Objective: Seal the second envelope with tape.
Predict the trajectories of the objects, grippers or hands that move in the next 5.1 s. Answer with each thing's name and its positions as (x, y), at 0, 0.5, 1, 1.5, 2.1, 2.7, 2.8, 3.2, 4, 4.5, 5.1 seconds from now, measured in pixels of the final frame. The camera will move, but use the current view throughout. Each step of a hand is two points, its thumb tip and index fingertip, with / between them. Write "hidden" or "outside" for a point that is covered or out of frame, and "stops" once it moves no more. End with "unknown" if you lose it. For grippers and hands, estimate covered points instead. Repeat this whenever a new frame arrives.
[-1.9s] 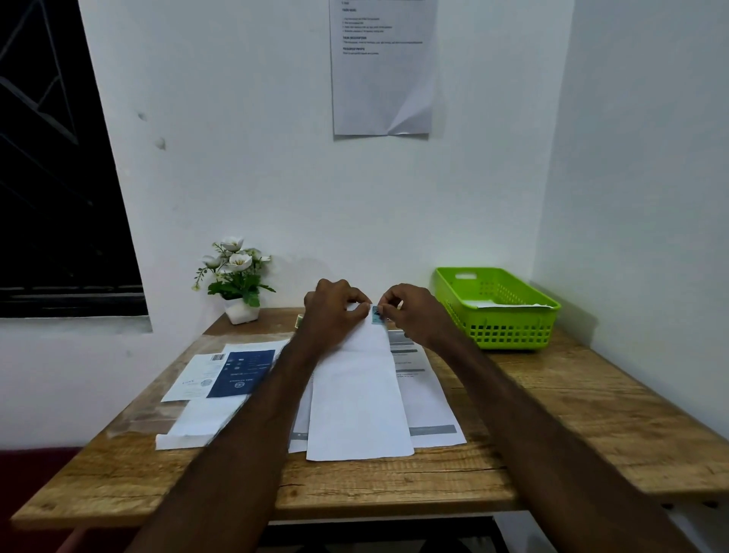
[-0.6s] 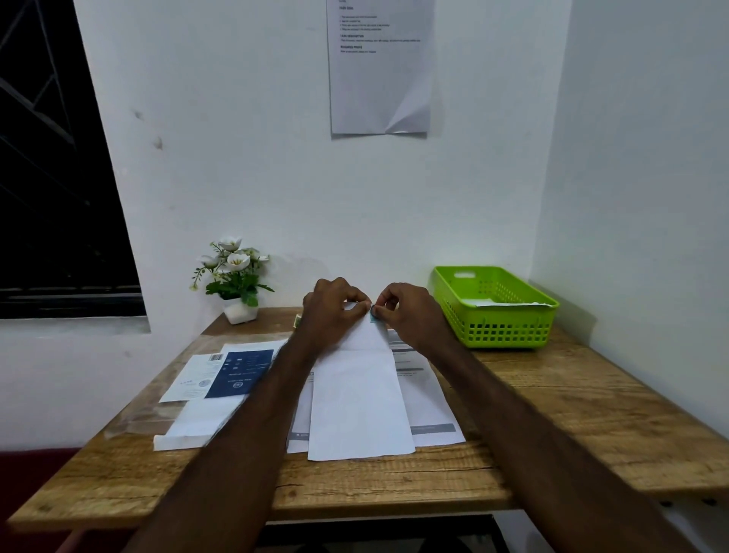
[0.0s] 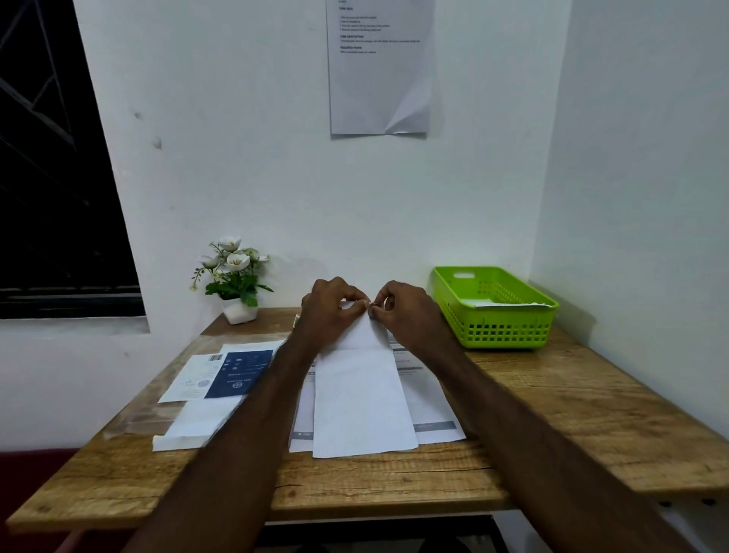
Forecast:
white envelope with teal stamp: (362, 379) (362, 376) (359, 370) (354, 364) (356, 359) stops
left hand: (365, 299)/(369, 301) (366, 295)/(369, 296) (355, 287)/(342, 286) (351, 293)/(347, 300) (347, 285)/(340, 295) (342, 278)/(340, 294) (344, 279)/(344, 293) (340, 274)/(342, 290) (339, 274)/(342, 292) (334, 273)/(338, 293) (326, 271)/(334, 289)
right hand: (373, 309)/(380, 307) (367, 306)/(376, 306) (373, 299)/(372, 306) (376, 294)/(376, 309) (373, 296)/(375, 313) (380, 283)/(375, 296) (378, 284)/(374, 295) (378, 284)/(377, 294) (384, 284)/(383, 295) (383, 285)/(383, 303) (370, 282)/(373, 300)

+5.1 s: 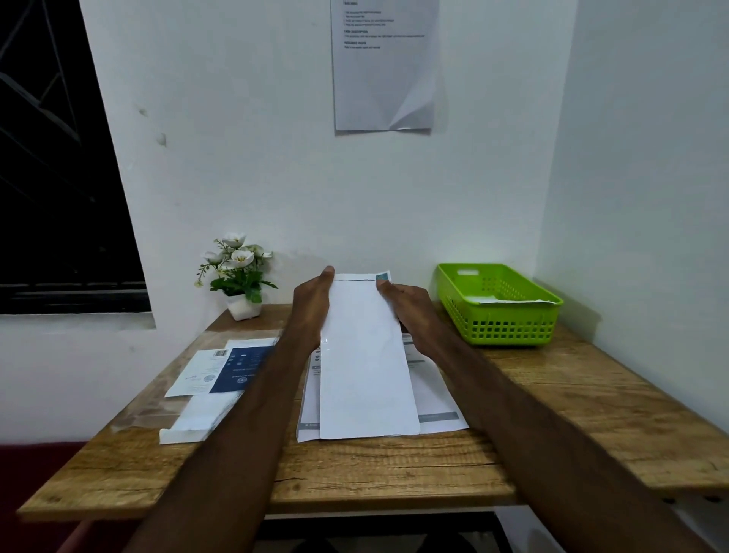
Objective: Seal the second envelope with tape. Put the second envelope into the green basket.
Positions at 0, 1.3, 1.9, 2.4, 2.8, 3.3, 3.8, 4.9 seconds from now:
white envelope with teal stamp: (363, 352) (361, 353) (350, 345) (350, 341) (352, 341) (463, 225) (525, 293) (508, 298)
printed paper sheet with grey bands: (429, 389) (429, 389) (429, 389) (429, 389) (429, 389) (429, 389) (429, 389) (375, 375)
left hand: (330, 267)/(338, 285) (329, 266)/(335, 283) (315, 264)/(321, 282) (309, 265)/(315, 281) (316, 265)/(321, 281) (312, 267)/(332, 277) (315, 269)/(336, 280) (327, 336)/(314, 321)
right hand: (373, 278)/(377, 296) (379, 289)/(372, 297) (369, 338)/(357, 332) (369, 346)/(362, 343) (371, 348)/(364, 345) (486, 226)/(486, 229) (477, 289)/(476, 283) (388, 333)/(393, 319)

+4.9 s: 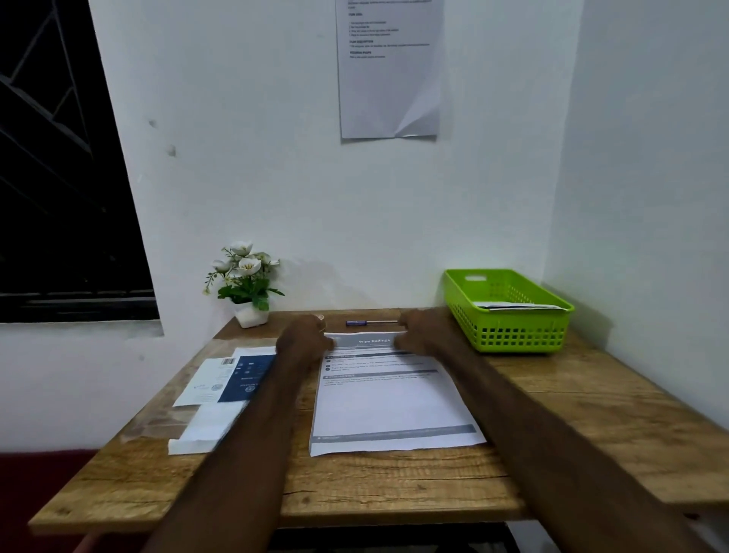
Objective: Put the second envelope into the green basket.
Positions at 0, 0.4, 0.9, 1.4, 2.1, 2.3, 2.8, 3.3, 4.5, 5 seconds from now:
printed paper sheet with grey bands: (385, 385) (382, 385) (375, 349) (377, 335) (372, 333) (371, 334) (371, 336) (367, 335) (364, 336) (372, 321)
left hand: (335, 344)/(322, 328) (339, 351)/(327, 336) (326, 298)/(326, 300) (345, 313)/(351, 311) (337, 304)/(339, 297) (332, 298)/(341, 296) (325, 289)/(332, 289) (329, 286)/(335, 285) (320, 282)/(326, 285) (343, 310)/(343, 307)
right hand: (396, 341)/(401, 327) (399, 345)/(407, 327) (399, 296)/(419, 285) (416, 282)/(412, 275) (428, 297)/(402, 274) (430, 298)/(400, 277) (424, 299)/(399, 283) (378, 266)/(372, 256) (414, 281)/(416, 287) (410, 285)/(407, 281)

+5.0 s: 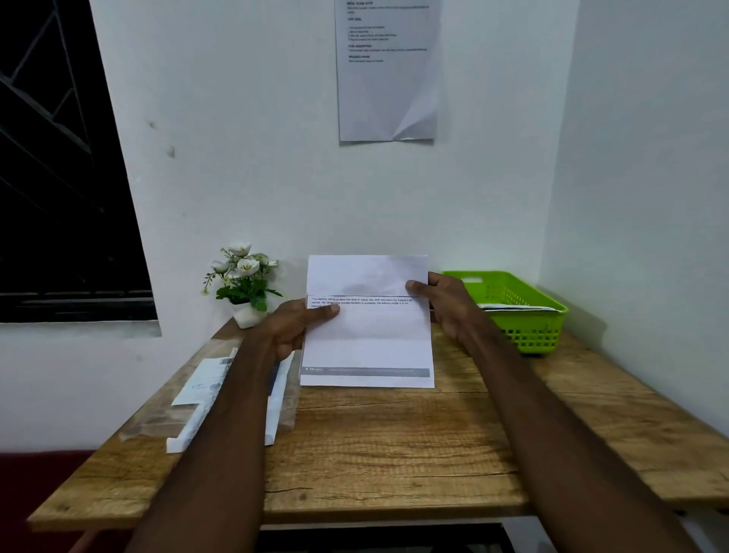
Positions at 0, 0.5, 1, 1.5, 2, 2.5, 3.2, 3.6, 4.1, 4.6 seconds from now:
printed paper sheet with grey bands: (368, 320) (368, 310) (360, 319) (355, 317) (372, 334) (372, 335) (354, 316) (360, 306) (350, 296) (349, 300)
left hand: (339, 311)/(340, 308) (322, 309)/(332, 303) (300, 282)/(324, 297) (311, 289)/(317, 289) (337, 291)/(345, 292) (334, 287)/(340, 293) (306, 285)/(313, 290) (326, 312)/(330, 309) (316, 298)/(320, 300) (307, 295)/(313, 297)
right hand: (406, 286)/(403, 283) (408, 285)/(404, 277) (432, 309)/(399, 280) (433, 301)/(404, 278) (364, 272)/(364, 284) (357, 284)/(365, 296) (399, 287)/(398, 292) (410, 275)/(403, 277) (403, 276)/(398, 271) (405, 290)/(393, 274)

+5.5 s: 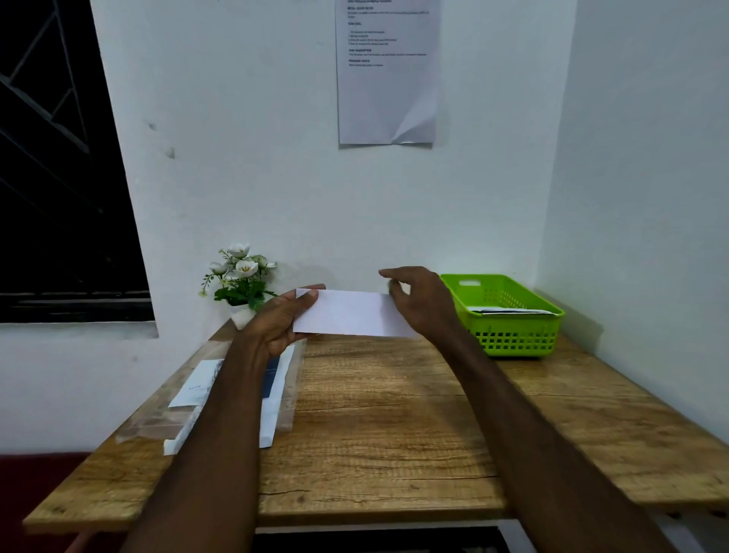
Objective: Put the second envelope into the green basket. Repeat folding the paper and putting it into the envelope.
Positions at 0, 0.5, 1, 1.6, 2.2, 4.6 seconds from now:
printed paper sheet with grey bands: (353, 314) (361, 325) (356, 325) (373, 366) stops
plain white envelope: (195, 422) (195, 422) (195, 422) (195, 422) (195, 422) (285, 287)
left hand: (316, 295)/(324, 293) (328, 298)/(335, 297) (313, 305)/(319, 313) (330, 361)/(305, 353) (322, 320)/(314, 331) (186, 262)/(262, 287)
right hand: (394, 284)/(380, 272) (359, 302)/(360, 308) (398, 308)/(413, 317) (422, 351)/(423, 347) (373, 337)/(378, 342) (373, 199)/(369, 205)

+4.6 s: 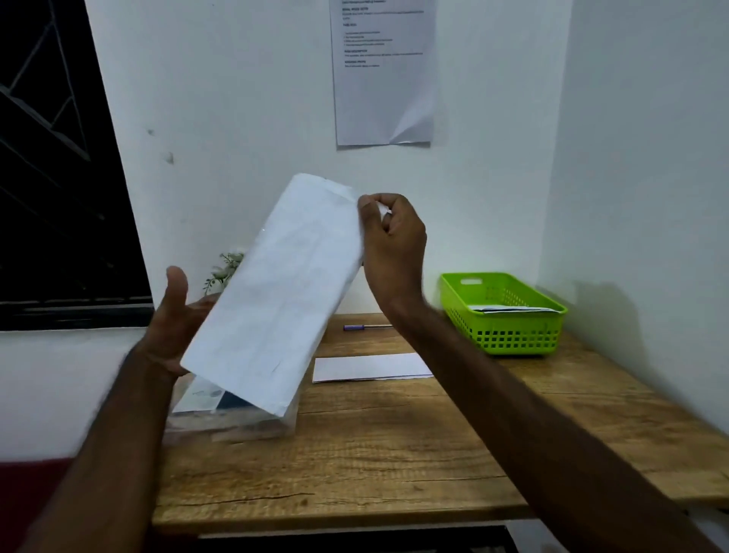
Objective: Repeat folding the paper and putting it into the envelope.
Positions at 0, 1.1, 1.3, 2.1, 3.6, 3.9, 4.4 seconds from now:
printed paper sheet with grey bands: (374, 367) (374, 367) (374, 367) (378, 367) (376, 352) (369, 355) (372, 343)
plain white envelope: (285, 291) (293, 367) (285, 370) (277, 372) (274, 371) (268, 369) (267, 361)
left hand: (185, 268)/(262, 291) (247, 384)/(275, 365) (276, 354)/(284, 353) (363, 376)/(333, 367) (353, 372)/(333, 367) (344, 367)/(330, 366) (336, 363)/(333, 361)
right hand: (370, 200)/(367, 206) (366, 339)/(364, 341) (381, 345)/(375, 344) (442, 342)/(436, 350) (400, 335)/(412, 330) (392, 334)/(395, 339) (410, 314)/(402, 327)

